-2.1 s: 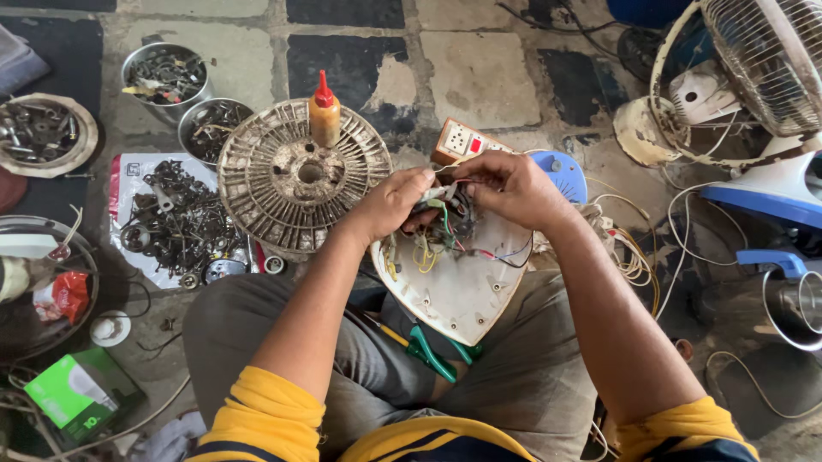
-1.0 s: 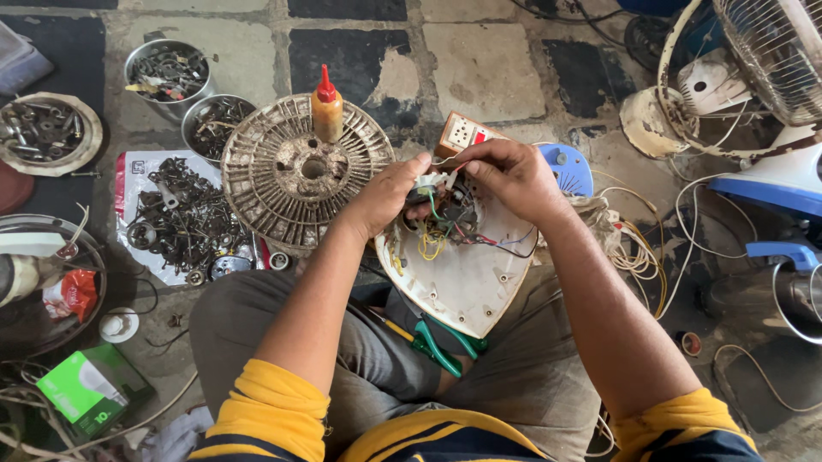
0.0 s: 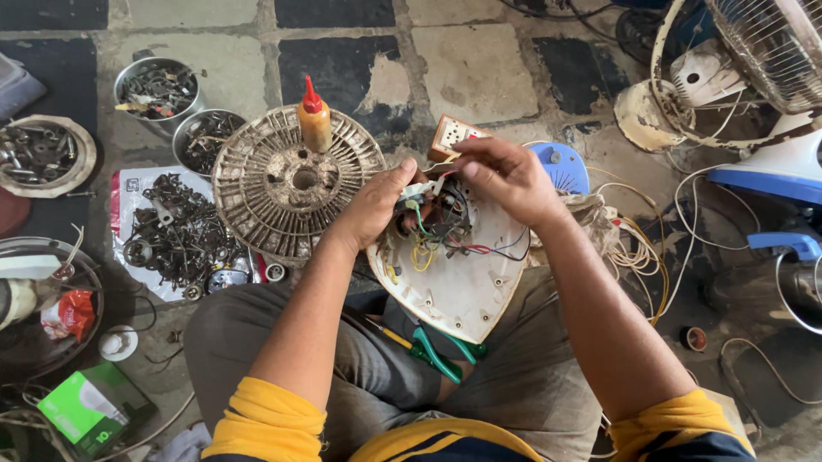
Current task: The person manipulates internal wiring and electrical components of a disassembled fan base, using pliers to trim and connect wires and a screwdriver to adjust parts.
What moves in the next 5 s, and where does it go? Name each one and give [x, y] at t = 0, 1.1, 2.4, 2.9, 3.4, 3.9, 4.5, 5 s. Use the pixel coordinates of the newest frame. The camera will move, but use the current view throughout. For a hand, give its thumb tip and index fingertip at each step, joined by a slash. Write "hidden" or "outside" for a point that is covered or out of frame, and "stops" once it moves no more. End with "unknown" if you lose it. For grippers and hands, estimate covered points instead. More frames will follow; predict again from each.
white plastic ring bracket: [419, 191] [425, 184] [425, 186] [429, 179] [419, 172] [423, 170] [426, 184] [414, 197]
left hand: [408, 160]/[426, 193] [429, 201]/[439, 167] [427, 205]/[436, 172] [408, 170]/[423, 190] [399, 150]/[414, 201] [402, 169]/[419, 150] [430, 199]/[430, 170] [415, 213]/[417, 186]
right hand: [467, 169]/[458, 149] [456, 180]/[455, 163] [456, 192]/[449, 178] [452, 192]/[446, 177] [452, 180]/[447, 172] [447, 182]/[448, 168] [453, 188]/[452, 169] [444, 200]/[442, 173]

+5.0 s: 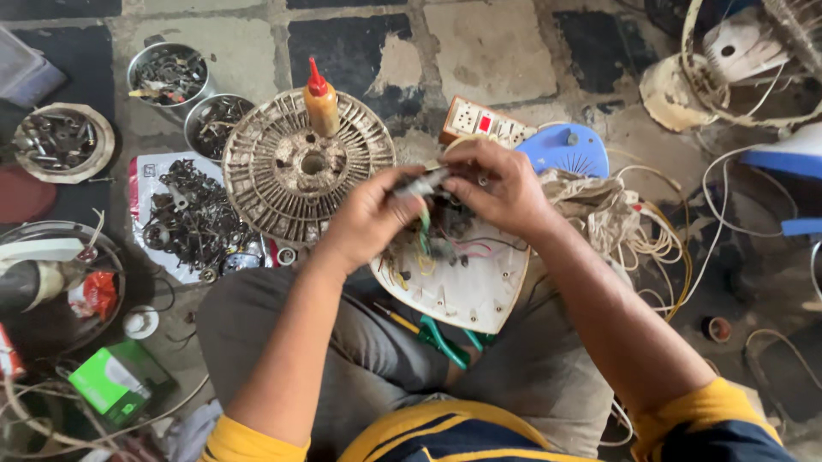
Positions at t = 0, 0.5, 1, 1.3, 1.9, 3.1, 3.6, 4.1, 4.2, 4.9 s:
cream plastic fan base housing with wiring: [453, 254] [488, 287] stops
white plastic ring bracket: [421, 184] [373, 201] [396, 246] [372, 220] [407, 253] [415, 258] [412, 243] [410, 224] stops
left hand: [421, 200]/[425, 173] [364, 213]/[365, 194] [414, 270]/[397, 225] [392, 244]/[373, 201] [424, 281]/[413, 233] [402, 275]/[426, 255] [385, 238]/[422, 249] [395, 215]/[411, 207] [404, 212]/[421, 211] [411, 194]/[411, 218]
right hand: [452, 186]/[450, 159] [471, 178]/[471, 157] [472, 245]/[472, 226] [498, 229]/[498, 212] [448, 243]/[431, 206] [447, 250]/[437, 238] [451, 236]/[439, 220] [457, 219]/[472, 179] [442, 234]/[466, 188] [433, 235]/[426, 215]

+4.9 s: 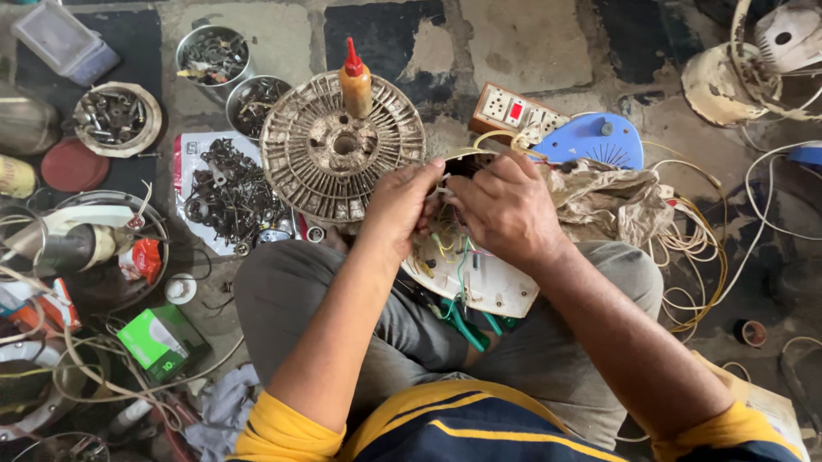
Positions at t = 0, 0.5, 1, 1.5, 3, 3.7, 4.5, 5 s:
white plastic ring bracket: [438, 193] [425, 186] [432, 196] [421, 185] [442, 179] [450, 181] [461, 187] [462, 184]
teal-handled long-nose pliers: [467, 322] [467, 322] [467, 322] [467, 322] [463, 334] [525, 338] [499, 281] [501, 275]
left hand: [437, 163]/[437, 187] [436, 170]/[429, 189] [442, 180]/[435, 199] [429, 167]/[430, 188] [448, 183]/[456, 162] [458, 187]/[466, 168] [471, 194]/[460, 181] [467, 196]/[451, 189]
right hand: [455, 202]/[450, 180] [450, 211]/[449, 205] [461, 210]/[445, 191] [451, 202]/[452, 183] [466, 361]/[483, 355] [552, 368]/[543, 359] [522, 343]/[508, 320] [522, 331]/[513, 321]

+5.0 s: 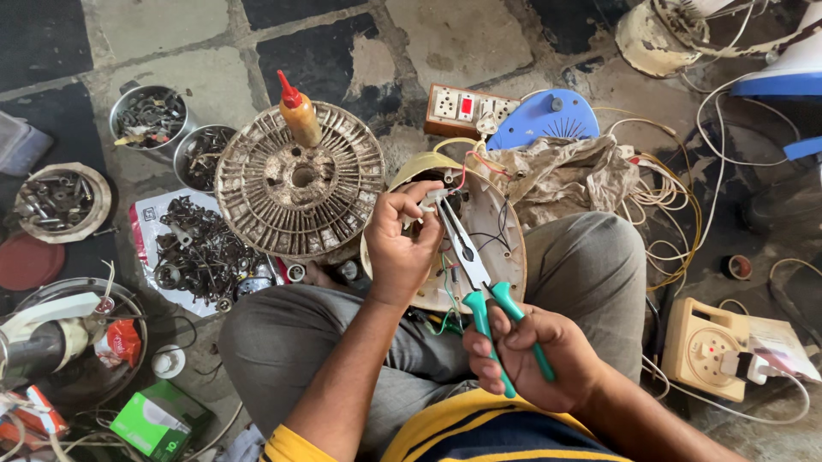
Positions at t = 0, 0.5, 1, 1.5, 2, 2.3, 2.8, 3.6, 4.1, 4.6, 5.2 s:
white plastic ring bracket: [425, 203] [430, 215] [432, 214] [442, 221] [436, 207] [428, 207] [429, 208] [428, 239] [418, 225] [415, 223] [413, 229]
teal-handled long-nose pliers: [484, 290] [516, 295] [506, 299] [509, 323] [501, 294] [498, 289] [505, 288] [516, 307] [498, 296] [515, 278] [514, 277]
left hand: [433, 213]/[415, 211] [436, 224]/[416, 210] [439, 221]/[440, 196] [437, 230]/[444, 207] [439, 217]/[445, 192] [432, 213]/[439, 189] [434, 215]/[443, 193] [435, 245]/[454, 226] [425, 231]/[436, 207] [421, 230]/[430, 209] [419, 229]/[428, 203]
right hand: [518, 340]/[507, 331] [561, 338]/[549, 333] [546, 341]/[531, 334] [552, 364]/[545, 362] [521, 339]/[514, 331] [514, 334]/[499, 329] [523, 336]/[500, 331] [555, 347]/[546, 336] [522, 342]/[503, 333] [532, 315]/[521, 290] [535, 318]/[523, 296]

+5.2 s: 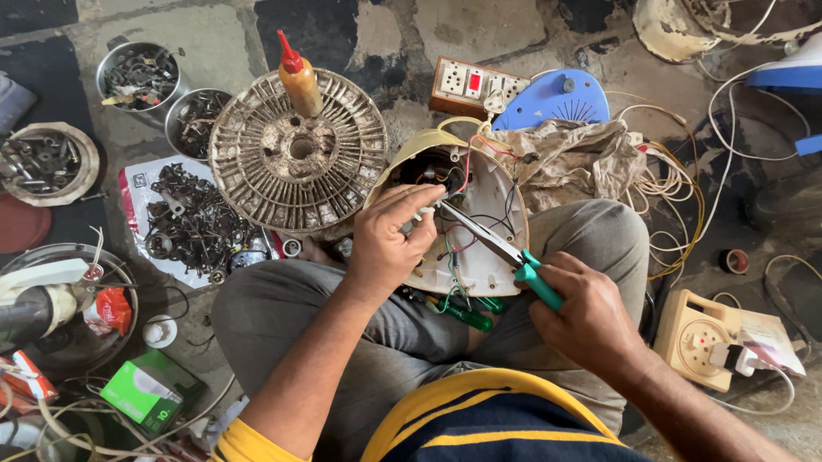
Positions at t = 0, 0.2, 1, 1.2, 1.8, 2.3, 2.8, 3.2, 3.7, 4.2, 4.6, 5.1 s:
white plastic ring bracket: [423, 212] [422, 207] [423, 198] [423, 196] [423, 197] [424, 205] [296, 172] [300, 162] [307, 167] stops
teal-handled long-nose pliers: [524, 266] [515, 270] [514, 258] [513, 256] [514, 253] [523, 259] [554, 242] [528, 244] [544, 315] [510, 354] stops
left hand: [429, 212]/[440, 186] [427, 210]/[436, 185] [424, 206]/[422, 169] [424, 204]/[420, 169] [425, 204]/[421, 171] [429, 211]/[435, 182] [314, 159]/[315, 148] [358, 164]/[347, 141] [388, 208]/[386, 198] [400, 235]/[410, 218] [406, 246]/[397, 232] [372, 209]/[366, 207]
right hand: [542, 308]/[530, 286] [530, 315]/[516, 305] [522, 301]/[517, 258] [523, 302]/[517, 256] [525, 297]/[518, 251] [540, 301]/[530, 286] [571, 282]/[558, 274] [545, 281]/[541, 255] [579, 348]/[544, 315] [495, 310]/[478, 273] [437, 245]/[432, 230] [547, 166]/[542, 159]

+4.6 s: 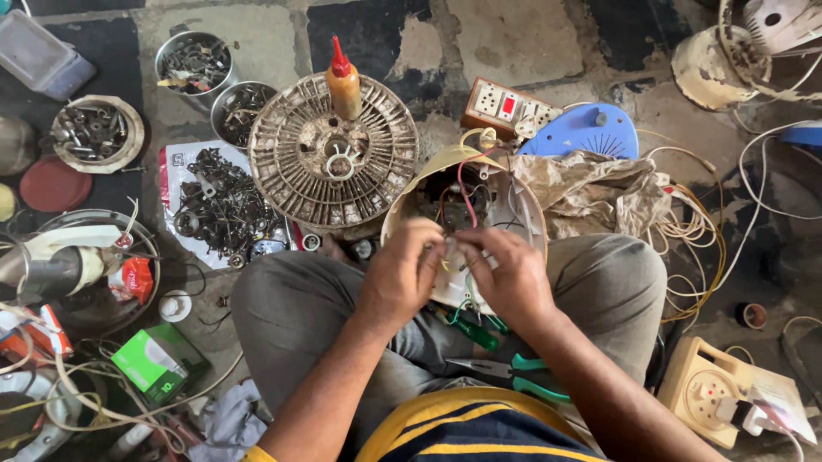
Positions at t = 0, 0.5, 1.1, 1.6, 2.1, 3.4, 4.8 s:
cream plastic fan base housing with wiring: [466, 225] [484, 225] [510, 133] [488, 120] [498, 118] [501, 127] [512, 161]
left hand: [436, 245]/[429, 230] [404, 207]/[398, 204] [433, 158]/[426, 149] [453, 168]/[441, 131] [457, 167]/[445, 130] [453, 162]/[446, 126] [428, 142]/[426, 117]
right hand: [465, 248]/[462, 233] [581, 186]/[577, 179] [481, 165]/[482, 156] [472, 182]/[475, 175] [474, 188]/[475, 182] [468, 198]/[466, 186] [548, 143]/[551, 107]

